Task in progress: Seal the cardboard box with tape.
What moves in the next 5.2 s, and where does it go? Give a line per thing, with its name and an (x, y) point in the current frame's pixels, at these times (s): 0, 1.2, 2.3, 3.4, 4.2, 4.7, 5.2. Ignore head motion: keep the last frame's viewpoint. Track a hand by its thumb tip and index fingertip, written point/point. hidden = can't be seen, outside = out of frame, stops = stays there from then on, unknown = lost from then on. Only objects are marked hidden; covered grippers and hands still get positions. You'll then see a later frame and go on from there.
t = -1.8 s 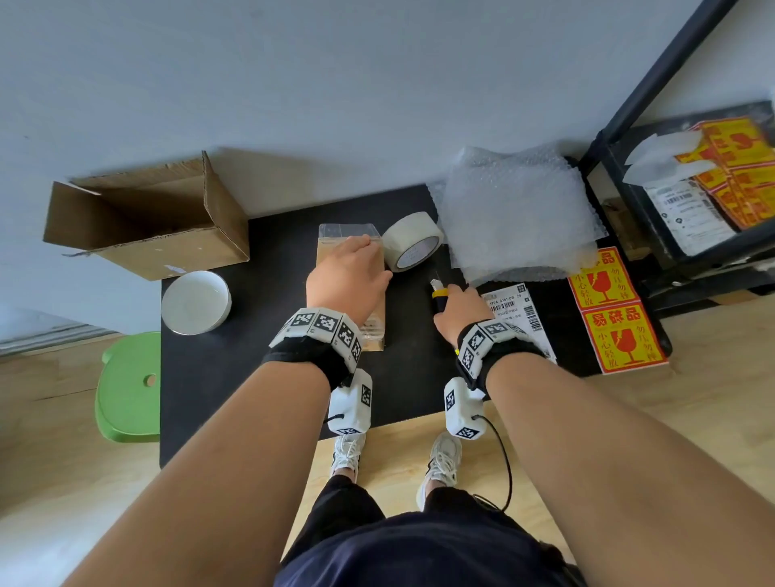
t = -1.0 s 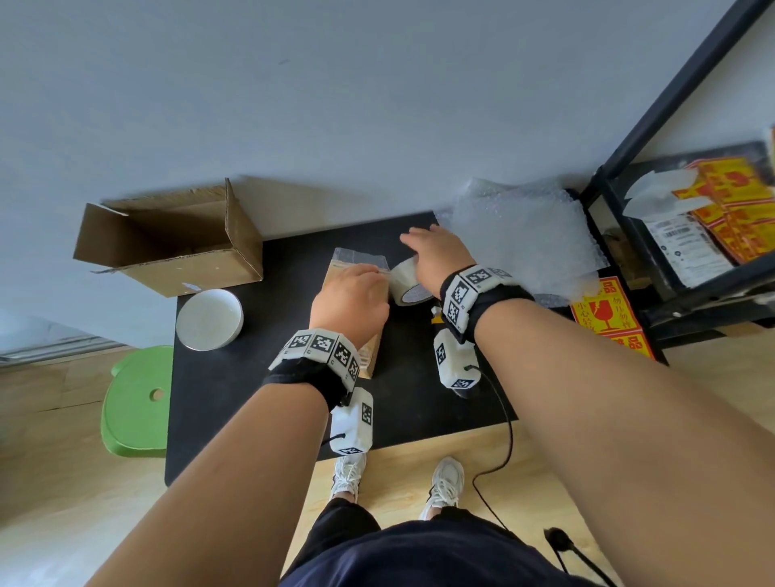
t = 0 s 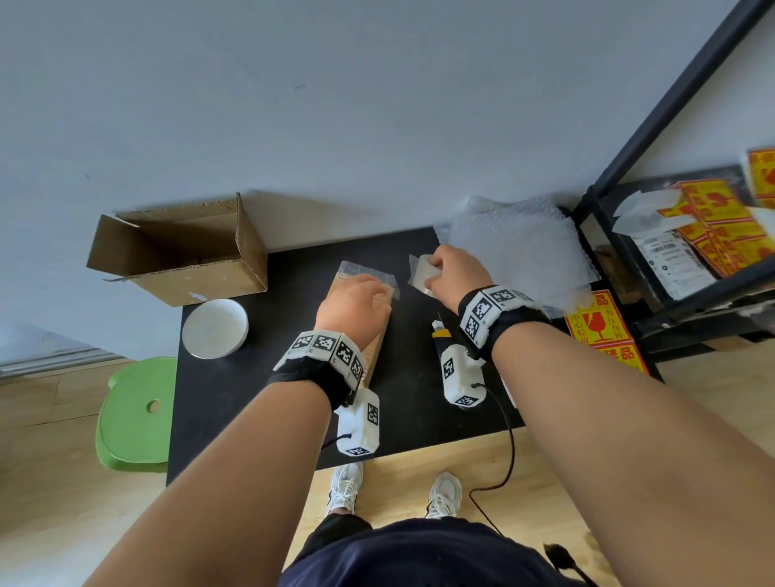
small taped cardboard box: (360, 324) (350, 301) (358, 328) (353, 332) stops
roll of clear tape: (429, 275) (429, 279) (439, 321) (439, 328) stops
left hand: (384, 297)/(389, 286) (410, 258)/(412, 257) (333, 284)/(336, 271) (334, 304)/(339, 294) (336, 307)/(342, 290) (335, 298)/(335, 277) (333, 300)/(333, 278)
right hand: (431, 277)/(433, 259) (428, 279)/(431, 262) (436, 329)/(438, 323) (385, 290)/(381, 288) (384, 293)/(380, 284) stops

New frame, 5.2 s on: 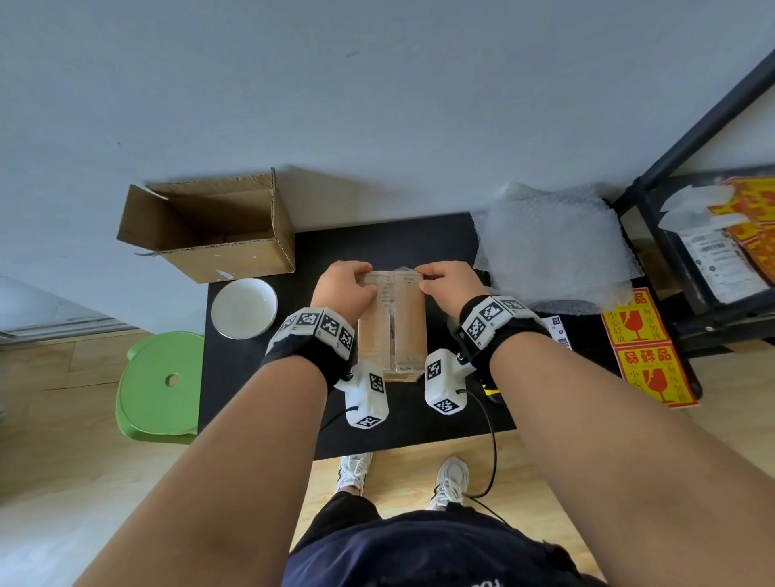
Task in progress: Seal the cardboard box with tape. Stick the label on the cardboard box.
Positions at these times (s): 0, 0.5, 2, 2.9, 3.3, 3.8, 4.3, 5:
small taped cardboard box: (392, 323) (394, 324) (387, 297) stops
left hand: (370, 285)/(369, 263) (381, 278)/(381, 269) (348, 292)/(342, 280) (361, 283)/(350, 238) (491, 298)/(498, 246) (603, 356)/(615, 323) (621, 394)/(638, 365) (616, 382)/(591, 359)
right hand: (426, 282)/(412, 270) (418, 284)/(397, 274) (420, 294)/(422, 299) (454, 281)/(455, 285) (572, 314)/(564, 312) (676, 367)/(671, 361) (674, 382)/(685, 368) (702, 388)/(700, 367)

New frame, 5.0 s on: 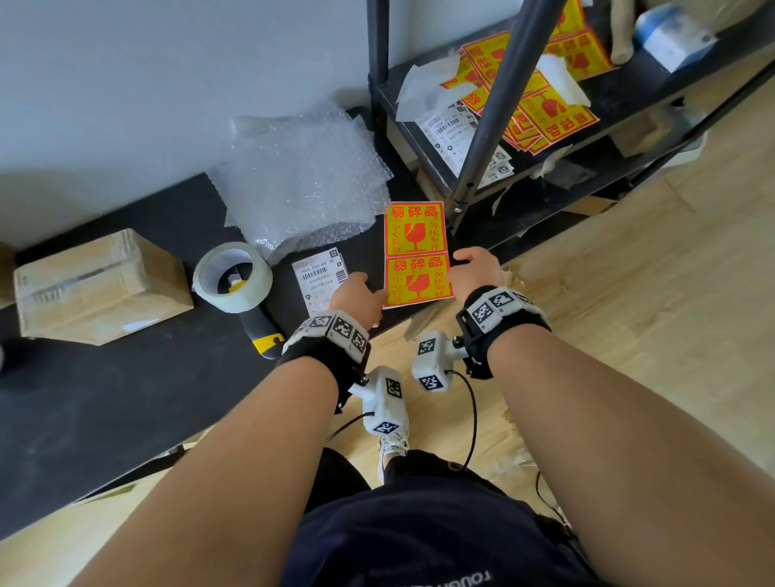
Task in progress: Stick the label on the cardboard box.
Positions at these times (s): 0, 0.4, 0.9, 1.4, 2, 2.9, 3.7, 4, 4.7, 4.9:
red and yellow fragile sticker: (418, 278) (410, 280) (406, 277) (405, 277) (404, 275) (425, 257) (409, 231) (363, 243) (269, 242) (214, 255)
backing sheet with second fragile sticker: (417, 254) (409, 253) (406, 253) (405, 255) (404, 254) (395, 262) stops
left hand: (381, 295)/(365, 280) (379, 308)/(369, 290) (379, 303)/(371, 293) (384, 300)/(379, 294) (384, 297)/(377, 290) (339, 295)/(357, 279) (348, 266)/(357, 284) (335, 210)/(338, 242) (222, 243)/(238, 247) (164, 256)/(183, 260)
right hand: (456, 272)/(457, 252) (439, 279)/(443, 258) (395, 301)/(392, 290) (396, 295)/(391, 299) (395, 292)/(390, 300) (460, 238)/(461, 233) (426, 221)/(419, 223) (355, 234)/(362, 248) (302, 233)/(307, 234) (254, 240)/(251, 247)

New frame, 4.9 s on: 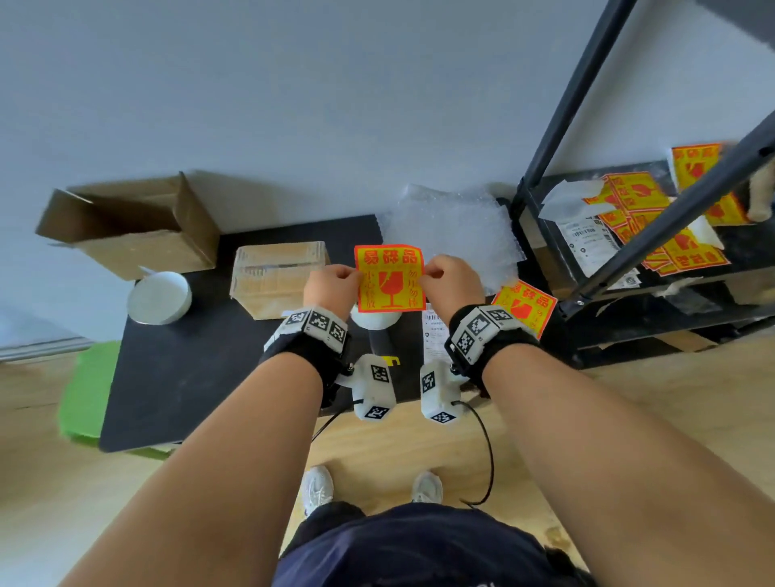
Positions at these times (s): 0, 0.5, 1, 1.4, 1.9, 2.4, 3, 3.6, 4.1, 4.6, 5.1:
small taped cardboard box: (279, 280) (286, 282) (286, 282) (273, 276) (263, 262) (276, 279) (259, 272) stops
red and yellow fragile sticker: (389, 278) (323, 242) (315, 254) (296, 230) (300, 195) (315, 209) (284, 229) (274, 274) stops
left hand: (356, 269)/(363, 275) (230, 277)/(235, 271) (240, 294)/(249, 286) (230, 270)/(237, 270) (238, 274)/(228, 272) (247, 257)/(239, 273) (235, 223)/(235, 255) (245, 271)/(246, 285) (247, 265)/(247, 281) stops
right hand: (426, 276)/(419, 281) (349, 250)/(349, 254) (337, 265)/(341, 267) (323, 241)/(321, 242) (328, 207)/(320, 212) (344, 219)/(339, 223) (316, 233)/(306, 237) (298, 264)/(307, 277) (299, 260)/(315, 264) stops

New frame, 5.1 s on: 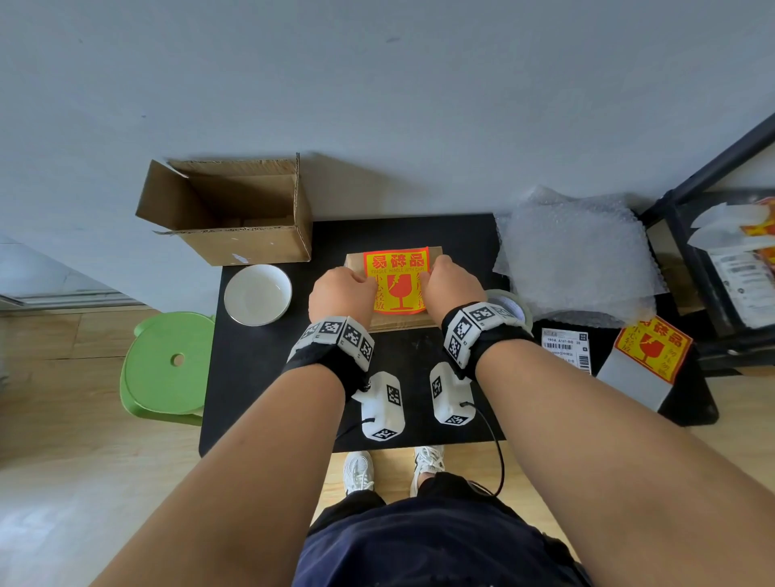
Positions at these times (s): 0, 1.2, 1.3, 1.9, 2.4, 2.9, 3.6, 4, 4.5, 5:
small taped cardboard box: (395, 288) (395, 288) (395, 288) (395, 288) (394, 289) (393, 278) (386, 269) stops
red and yellow fragile sticker: (397, 281) (399, 280) (399, 279) (397, 282) (397, 282) (397, 277) (387, 297) stops
left hand: (368, 276)/(365, 288) (395, 298)/(381, 256) (394, 297)/(374, 255) (381, 305)/(363, 266) (375, 299)/(364, 262) (366, 287)/(347, 278) (343, 323)/(339, 310) (404, 335)/(406, 317) (520, 368)/(534, 352) (548, 413)/(560, 383)
right hand: (425, 268)/(435, 274) (417, 278)/(422, 243) (419, 281)/(427, 245) (428, 299)/(426, 262) (439, 291)/(433, 266) (433, 278)/(436, 275) (445, 294)/(446, 277) (513, 327)/(513, 310) (596, 377)/(604, 363) (587, 393)/(596, 370)

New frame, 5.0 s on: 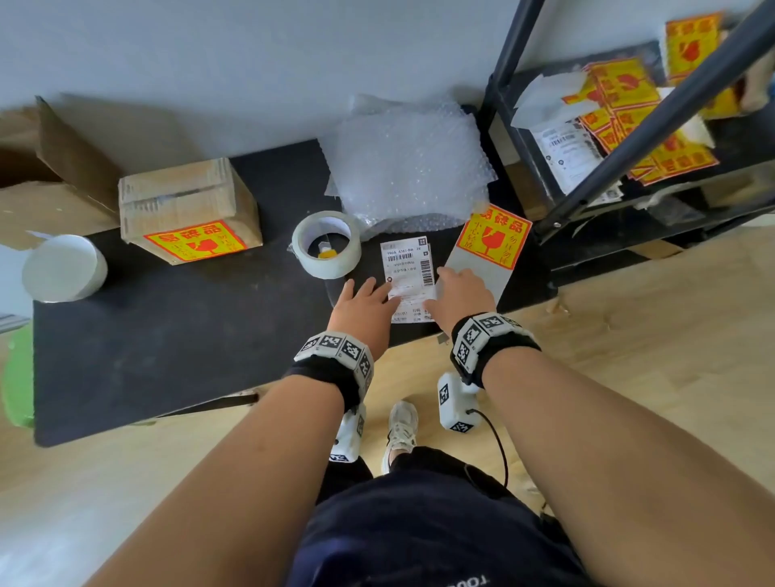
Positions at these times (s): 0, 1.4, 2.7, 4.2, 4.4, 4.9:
white shipping label: (409, 278) (412, 237) (409, 197) (420, 206) stops
left hand: (386, 322)/(400, 292) (370, 246)/(370, 221) (400, 228)/(406, 217) (402, 220)/(407, 216) (402, 219)/(405, 218) (403, 219)/(408, 223)
right hand: (429, 295)/(440, 272) (432, 218)/(427, 218) (420, 232)/(419, 230) (415, 233)/(413, 234) stops

